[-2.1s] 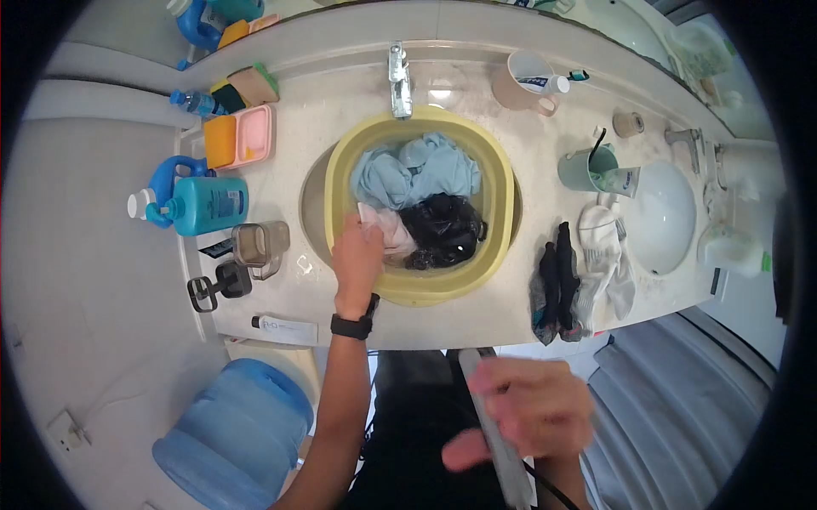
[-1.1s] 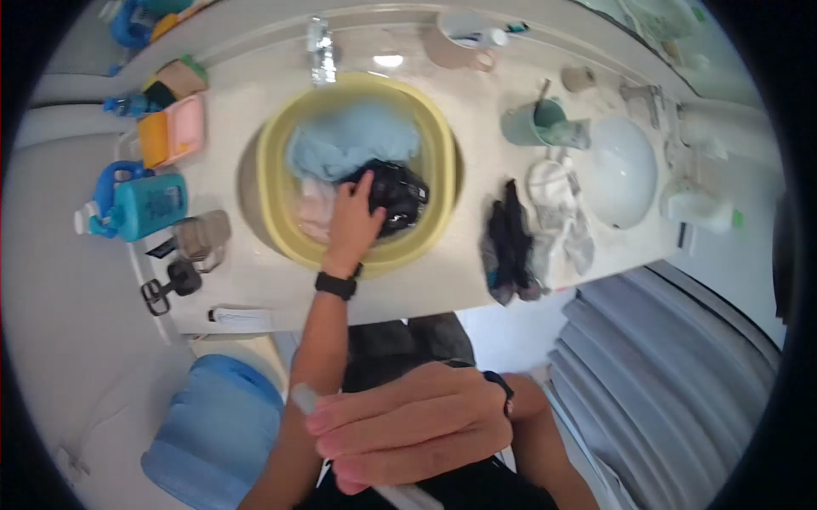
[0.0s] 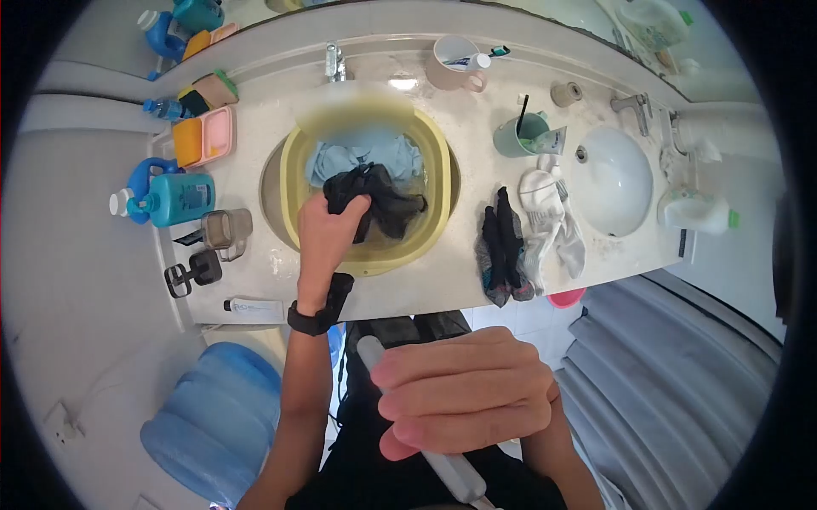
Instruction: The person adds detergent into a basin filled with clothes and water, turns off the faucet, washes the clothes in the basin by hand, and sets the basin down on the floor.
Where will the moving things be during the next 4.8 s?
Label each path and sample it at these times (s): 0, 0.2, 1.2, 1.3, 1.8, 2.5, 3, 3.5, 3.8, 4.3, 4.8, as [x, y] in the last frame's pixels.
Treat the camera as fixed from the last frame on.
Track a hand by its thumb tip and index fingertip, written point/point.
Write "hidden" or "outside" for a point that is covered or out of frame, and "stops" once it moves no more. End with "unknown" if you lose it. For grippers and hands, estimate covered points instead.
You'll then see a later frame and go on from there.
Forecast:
black garment: [373, 200] [383, 193] [397, 207] [398, 204] [399, 205] [395, 218] [402, 209] [407, 215] [391, 216] stops
left hand: [366, 201]/[357, 201] [382, 210]/[370, 208] [396, 207]/[381, 194] [399, 202]/[387, 190] [375, 235]/[390, 186] [379, 200]/[363, 209] [395, 238]/[405, 189] [406, 219]/[390, 211] [382, 180]/[357, 166] [378, 166]/[364, 156] [353, 179]/[337, 153]
right hand: [388, 428]/[397, 412] [397, 422]/[408, 404] [450, 358]/[470, 318] [446, 362]/[463, 324] [460, 379]/[472, 351] [447, 417]/[469, 395] [425, 405]/[440, 377] [415, 410]/[425, 383] [423, 399]/[436, 372] [414, 400]/[429, 370] [380, 405]/[385, 388]

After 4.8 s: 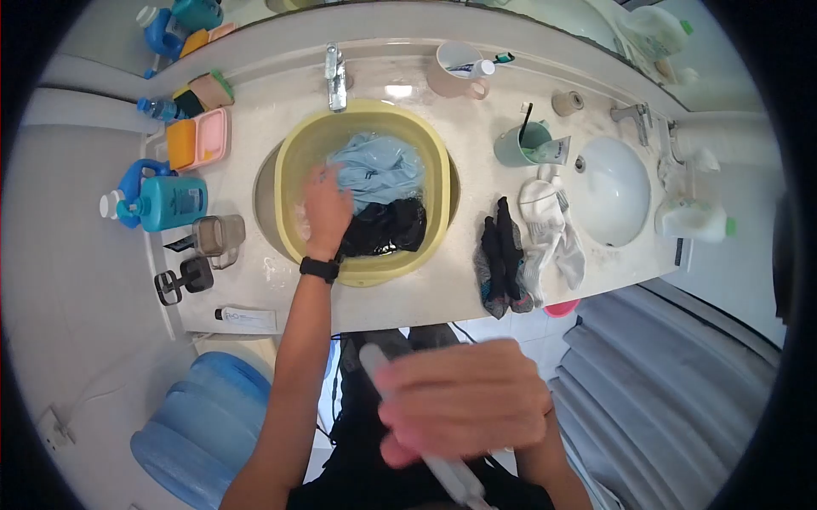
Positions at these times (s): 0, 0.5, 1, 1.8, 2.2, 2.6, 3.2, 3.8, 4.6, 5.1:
light blue garment: [374, 170] [381, 168] [370, 173] [360, 169] [360, 169] [360, 169] [373, 166] [361, 165] stops
left hand: [350, 186]/[334, 160] [388, 186]/[376, 183] [337, 198]/[328, 183] [340, 219]/[334, 202] [343, 224]/[339, 207] [346, 217]/[345, 194] [388, 186]/[369, 180] [370, 186]/[347, 166] [320, 222]/[315, 203] [303, 225]/[286, 198]
right hand: [385, 433]/[393, 418] [379, 434]/[371, 428] [364, 413]/[368, 400] [375, 411]/[424, 362] [351, 380]/[397, 341] [361, 348]/[378, 333] [373, 374]/[381, 350] [370, 326]/[381, 297] [345, 371]/[338, 355] [336, 404]/[319, 388]

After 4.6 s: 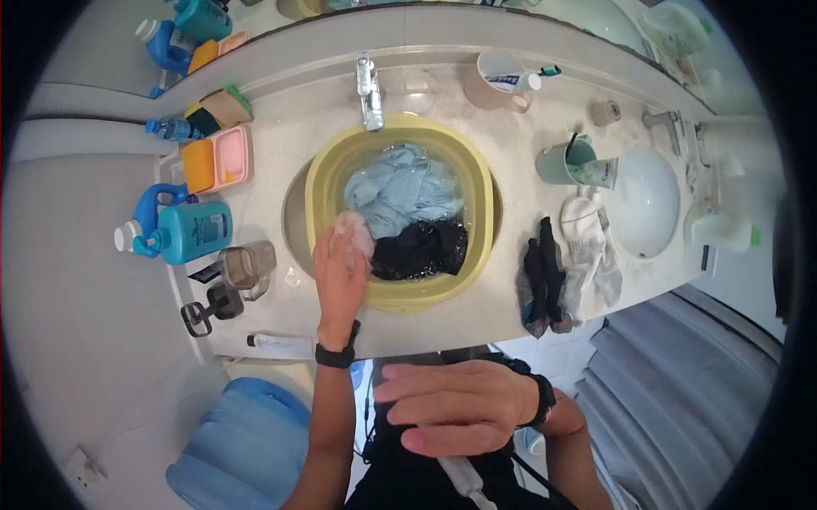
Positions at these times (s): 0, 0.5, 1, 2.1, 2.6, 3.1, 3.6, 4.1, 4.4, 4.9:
yellow plastic basin: [400, 212] [400, 212] [400, 212] [400, 212] [400, 212] [400, 212] [400, 212] [399, 214] [396, 222] [397, 256]
black garment: [420, 250] [420, 250] [420, 250] [438, 243] [430, 243] [418, 255] stops
left hand: [360, 253]/[353, 232] [340, 253]/[320, 226] [345, 255]/[331, 224] [419, 258]/[426, 229] [407, 251]/[405, 231] [389, 235]/[362, 187] [389, 237]/[371, 202] [318, 228]/[315, 218] [309, 235]/[321, 231] [299, 288]/[309, 273]
right hand: [422, 448]/[418, 439] [409, 472]/[396, 466] [385, 452]/[384, 460] [394, 480]/[388, 490] [437, 260]/[431, 234] [423, 251]/[400, 205] [431, 247]/[417, 204] [476, 221]/[486, 200] [484, 214]/[490, 195] [497, 245]/[504, 220]

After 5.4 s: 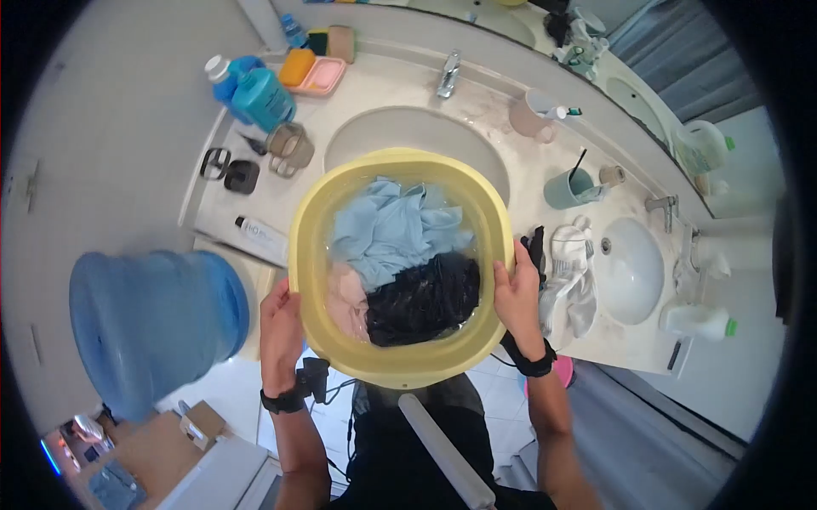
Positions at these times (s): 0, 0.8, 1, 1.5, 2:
yellow plastic basin: [401, 268] [350, 373] [352, 359] [367, 320] [370, 297]
left hand: [299, 292]/[308, 273] [302, 409]/[302, 394] [308, 389]/[309, 374] [330, 339]/[332, 329] [337, 303]/[341, 300]
right hand: [501, 263]/[509, 239] [421, 365]/[423, 346] [409, 352]/[411, 336] [403, 319]/[405, 309] [399, 300]/[401, 292]

